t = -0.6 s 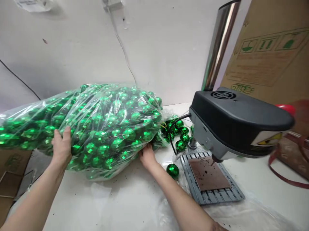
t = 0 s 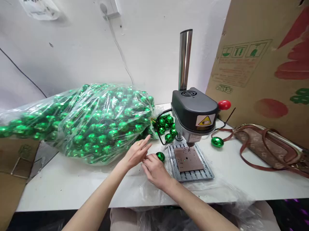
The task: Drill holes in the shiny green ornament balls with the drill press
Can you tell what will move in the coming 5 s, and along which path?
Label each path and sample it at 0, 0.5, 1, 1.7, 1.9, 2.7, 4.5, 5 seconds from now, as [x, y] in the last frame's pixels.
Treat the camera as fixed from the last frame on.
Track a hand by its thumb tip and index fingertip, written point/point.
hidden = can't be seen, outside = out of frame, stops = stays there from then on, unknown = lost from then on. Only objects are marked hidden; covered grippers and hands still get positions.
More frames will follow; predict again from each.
shiny green ornament ball: [160, 157] [160, 157] [160, 157] [160, 157] [160, 156] [152, 162] [143, 163] [143, 163]
shiny green ornament ball: [217, 142] [217, 142] [217, 142] [217, 142] [217, 142] [199, 152] [134, 176] [143, 169]
shiny green ornament ball: hidden [217, 117] [217, 117] [217, 117] [217, 117] [217, 117] [231, 130] [153, 169]
left hand: [143, 148]/[151, 144] [152, 140]/[156, 137] [148, 144]/[150, 146] [144, 152]/[152, 144] [164, 163]/[164, 152] [169, 170]/[170, 163] [141, 170]/[132, 164] [147, 171]/[142, 163]
right hand: [142, 165]/[139, 164] [175, 178]/[170, 175] [179, 174]/[174, 172] [219, 149]/[216, 145] [226, 127]/[225, 120] [200, 160]/[205, 150] [224, 133]/[230, 119] [153, 175]/[148, 161]

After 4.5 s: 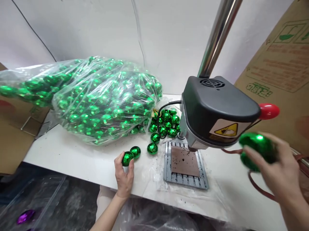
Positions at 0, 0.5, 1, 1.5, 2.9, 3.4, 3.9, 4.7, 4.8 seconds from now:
drill press lever with red knob: [268, 112] [268, 112] [268, 112] [267, 109] hidden hidden hidden [262, 109] [262, 109]
shiny green ornament ball: [127, 158] [134, 162] [158, 172] [173, 165] [113, 215] [89, 190] [107, 154] [118, 150] [118, 150]
shiny green ornament ball: [257, 149] [144, 161] [133, 163] stops
left hand: [131, 159]/[124, 151] [137, 163]/[133, 153] [156, 170]/[157, 159] [173, 161]/[173, 150] [108, 220]/[127, 209] [81, 188]/[99, 176] [109, 149]/[102, 146] [120, 144]/[115, 141] [120, 144]/[115, 142]
right hand: [239, 146]/[255, 132] [143, 167]/[141, 152] unknown

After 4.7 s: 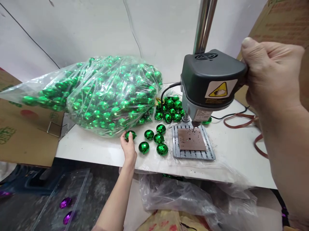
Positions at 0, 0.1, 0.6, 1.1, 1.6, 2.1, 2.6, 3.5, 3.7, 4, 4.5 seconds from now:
drill press lever with red knob: [251, 71] [251, 71] [251, 68] [247, 67] [245, 68] [245, 67] [245, 67] [254, 118] [253, 119] [248, 127] [242, 129]
shiny green ornament ball: [130, 136] [130, 136] [169, 136] [179, 134] [185, 131] [190, 134] stops
left hand: [130, 132]/[126, 131] [131, 132]/[126, 131] [164, 133]/[163, 128] [175, 130]/[175, 126] [188, 131]/[183, 123] [194, 139]/[189, 127] [196, 141]/[190, 129] stops
right hand: [245, 39]/[243, 69] [246, 39]/[243, 69] [246, 36]/[245, 69] [248, 36]/[246, 68] [246, 35]/[245, 68] [246, 34]/[246, 68] [248, 35]/[248, 68] [268, 95]/[256, 128] [263, 101]/[256, 131] [250, 117]/[255, 136] [247, 117]/[250, 137]

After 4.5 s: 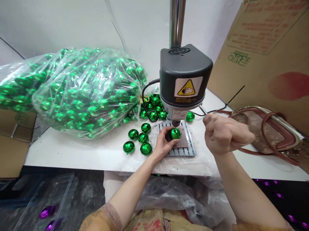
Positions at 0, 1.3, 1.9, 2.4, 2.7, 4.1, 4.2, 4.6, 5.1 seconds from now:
drill press lever with red knob: [217, 128] [217, 87] [220, 85] [222, 84] [222, 82] [219, 121] [218, 122] [216, 126] [222, 111]
shiny green ornament ball: [146, 149] [147, 149] [163, 132] [171, 132] [173, 134] stops
left hand: [180, 139]/[174, 129] [154, 158]/[150, 150] [160, 130]/[158, 125] [173, 134]/[167, 125] [178, 138]/[172, 126] stops
right hand: [215, 118]/[221, 136] [221, 55]/[219, 87] [222, 50]/[219, 85] [224, 51]/[222, 84] [224, 50]/[222, 84] [223, 105]/[226, 127] [218, 107]/[223, 128] [214, 121]/[224, 134] [223, 95]/[224, 120]

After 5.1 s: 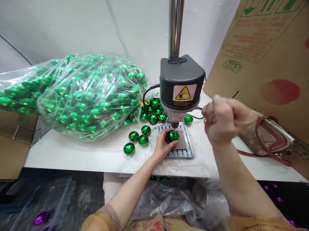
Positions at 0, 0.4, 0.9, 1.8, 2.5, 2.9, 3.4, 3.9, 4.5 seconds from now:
drill press lever with red knob: [214, 114] [214, 98] [213, 98] [215, 99] [215, 98] [214, 98] [212, 89] [209, 80] [210, 80]
shiny green ornament ball: [174, 135] [179, 185] hidden hidden hidden hidden hidden hidden hidden
shiny green ornament ball: [143, 140] [143, 140] [142, 139] [167, 132] [172, 134] [172, 134] [173, 133] [172, 132] [174, 137]
left hand: [178, 140]/[172, 130] [185, 198]/[186, 186] [149, 136]/[148, 134] [172, 138]/[166, 128] [175, 139]/[169, 128] [177, 139]/[169, 129] [177, 138]/[171, 128] [175, 136]/[170, 126] [178, 142]/[171, 131]
right hand: [214, 100]/[217, 122] [214, 76]/[216, 101] [214, 76]/[215, 101] [217, 74]/[216, 102] [217, 75]/[215, 102] [218, 74]/[216, 102] [211, 63]/[210, 89] [204, 57]/[211, 76] [206, 56]/[211, 77]

